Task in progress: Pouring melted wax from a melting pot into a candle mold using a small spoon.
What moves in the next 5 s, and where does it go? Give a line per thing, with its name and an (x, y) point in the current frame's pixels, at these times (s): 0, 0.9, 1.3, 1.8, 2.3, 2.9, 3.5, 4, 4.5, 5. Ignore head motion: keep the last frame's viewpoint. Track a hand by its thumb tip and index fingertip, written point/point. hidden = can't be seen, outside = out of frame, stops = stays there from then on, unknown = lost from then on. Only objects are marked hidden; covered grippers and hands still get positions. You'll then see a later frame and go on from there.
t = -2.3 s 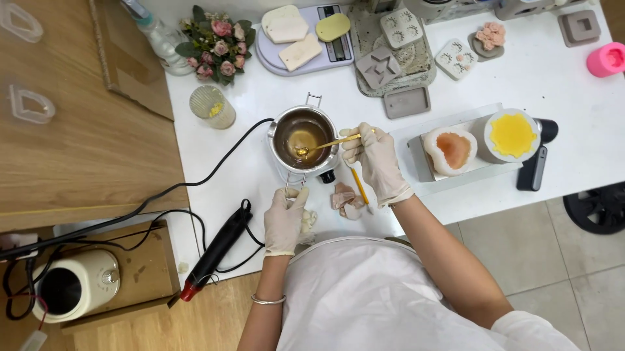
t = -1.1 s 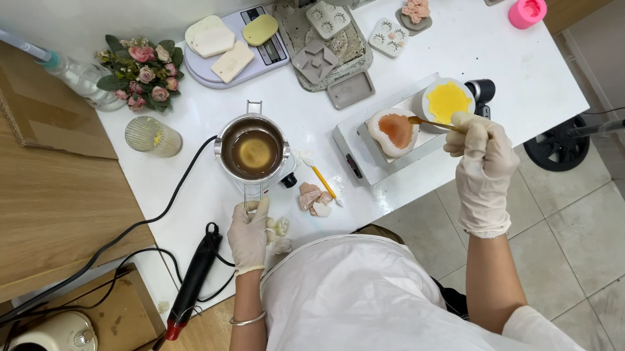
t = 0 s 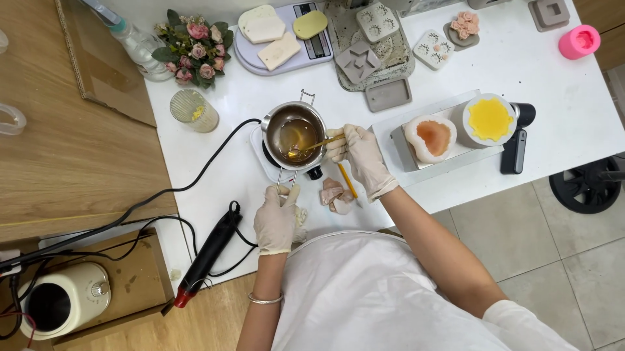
small gold spoon: (318, 144) (459, 131) (476, 136) (481, 132) (326, 136) (322, 141) (440, 128) (478, 144) (380, 140) (325, 139)
right hand: (349, 124)/(333, 135) (518, 130)/(488, 128) (545, 128)/(510, 134) (575, 128)/(522, 135) (348, 121)/(334, 127) (356, 123)/(337, 133) (498, 125)/(467, 124) (542, 143)/(508, 144) (438, 131)/(407, 134) (350, 119)/(336, 129)

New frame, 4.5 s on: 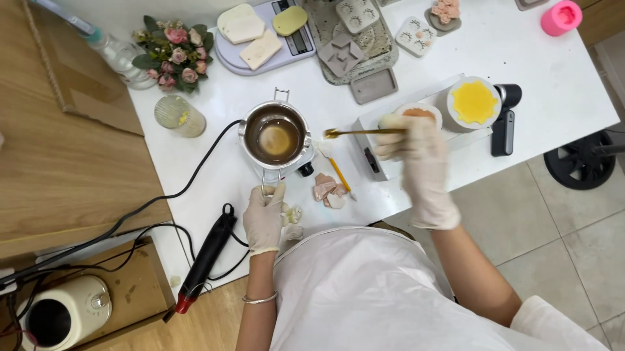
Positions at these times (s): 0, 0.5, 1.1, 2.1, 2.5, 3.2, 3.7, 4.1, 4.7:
small gold spoon: (364, 132) (312, 135) (328, 127) (460, 120) (411, 119) (310, 139) (321, 128) (391, 111) (453, 113)
right hand: (420, 118)/(391, 123) (336, 113)/(323, 124) (370, 104)/(346, 116) (530, 100)/(498, 111) (474, 101)/(440, 111) (338, 115)/(325, 127) (361, 105)/(339, 117) (439, 93)/(414, 101) (513, 92)/(483, 103)

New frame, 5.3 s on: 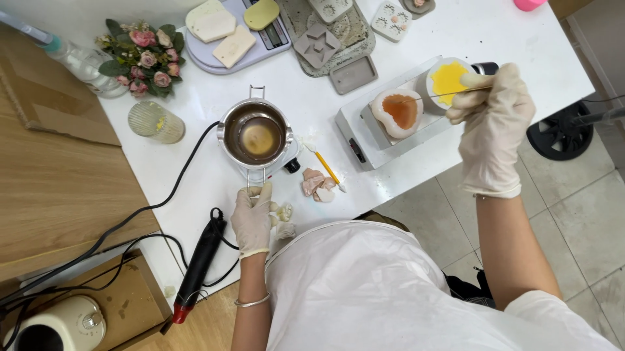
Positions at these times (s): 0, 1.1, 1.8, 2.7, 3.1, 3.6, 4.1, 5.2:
small gold spoon: (444, 95) (291, 133) (394, 92) (428, 95) (422, 100) (297, 131) (295, 136) (437, 109)
right hand: (512, 69)/(472, 89) (318, 108)/(304, 121) (440, 75)/(417, 80) (481, 74)/(461, 84) (485, 77)/(456, 94) (316, 111)/(304, 122) (324, 111)/(308, 125) (487, 103)/(464, 104)

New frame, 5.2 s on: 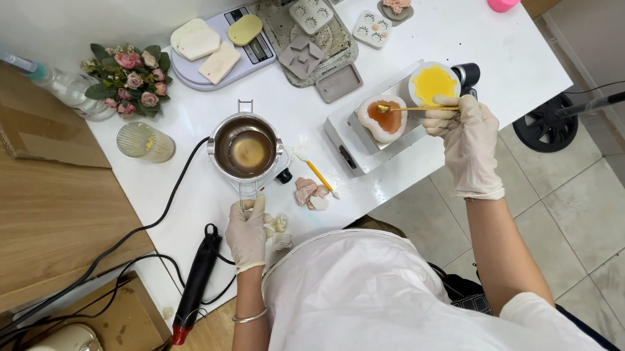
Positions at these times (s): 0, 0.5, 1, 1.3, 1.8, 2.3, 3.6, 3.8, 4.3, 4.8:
small gold spoon: (418, 108) (422, 105) (357, 122) (280, 140) (281, 143) (289, 133) (418, 105) (415, 108) (292, 139) (284, 142)
right hand: (465, 98)/(444, 101) (472, 95)/(449, 99) (403, 104)/(378, 111) (300, 120)/(288, 129) (303, 118)/(293, 131) (323, 108)/(304, 119) (465, 97)/(444, 100) (474, 101)/(451, 104) (316, 119)/(301, 126) (307, 119)/(294, 133)

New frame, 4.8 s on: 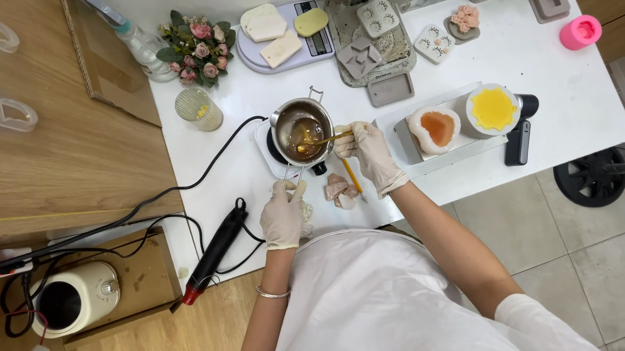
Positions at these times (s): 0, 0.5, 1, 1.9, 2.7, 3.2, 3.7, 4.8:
small gold spoon: (329, 138) (348, 130) (460, 121) (489, 131) (332, 135) (334, 136) (425, 122) (479, 130)
right hand: (356, 121)/(340, 132) (391, 113)/(368, 119) (520, 117)/(487, 116) (557, 131)/(519, 132) (351, 120)/(338, 129) (370, 118)/(349, 127) (473, 114)/(445, 116) (543, 125)/(507, 131)

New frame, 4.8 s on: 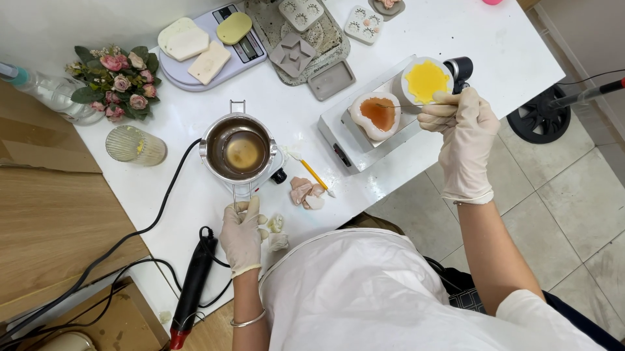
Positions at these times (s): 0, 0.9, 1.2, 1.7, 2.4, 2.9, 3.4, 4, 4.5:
small gold spoon: (415, 105) (405, 103) (405, 103) (407, 109) (403, 117) (402, 118) (357, 154) (352, 167) (358, 168)
left hand: (256, 199)/(254, 209) (255, 200)/(254, 210) (256, 200)/(254, 209) (257, 201)/(254, 209) (259, 201)/(240, 202) (257, 201)/(227, 198) (295, 183)/(286, 169) (310, 175)/(302, 172) (289, 199)/(305, 194)
right hand: (472, 89)/(442, 100) (450, 92)/(427, 99) (451, 94)/(428, 100) (456, 111)/(434, 109) (447, 131)/(428, 123) (448, 136)/(429, 125) (411, 153)/(392, 146) (391, 166)/(377, 161) (405, 161)/(391, 159)

